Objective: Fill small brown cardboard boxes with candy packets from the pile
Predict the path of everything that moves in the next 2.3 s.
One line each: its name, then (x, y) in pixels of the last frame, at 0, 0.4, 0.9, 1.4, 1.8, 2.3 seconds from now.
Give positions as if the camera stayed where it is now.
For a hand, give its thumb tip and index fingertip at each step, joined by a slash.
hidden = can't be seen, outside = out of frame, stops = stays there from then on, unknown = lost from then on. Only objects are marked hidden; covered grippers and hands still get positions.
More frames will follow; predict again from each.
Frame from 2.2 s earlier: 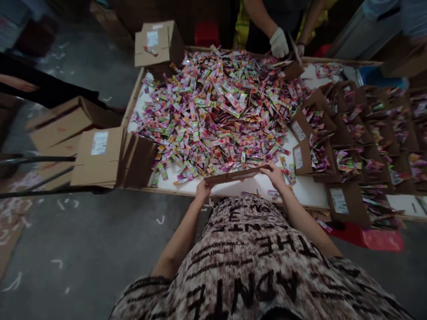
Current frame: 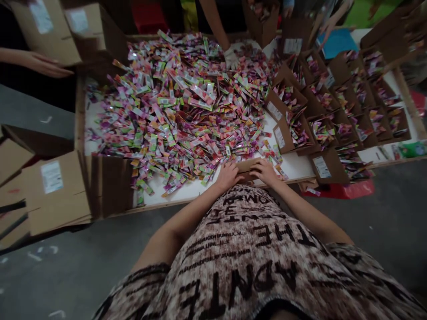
small brown cardboard box with white label: (247, 170) (248, 172) (216, 180) (223, 169) (227, 167) (219, 161)
handful of colorful candy packets: hidden hidden hidden (237, 143) (228, 150) (221, 153)
left hand: (242, 178)/(238, 172) (249, 184)/(251, 167) (215, 185)/(205, 185) (229, 175)/(222, 176) (238, 165)/(234, 164) (220, 171)/(202, 149)
right hand: (251, 173)/(251, 169) (251, 169)/(251, 170) (258, 120)/(267, 118) (231, 145)/(232, 144) (235, 150)/(228, 146) (237, 155)/(224, 151)

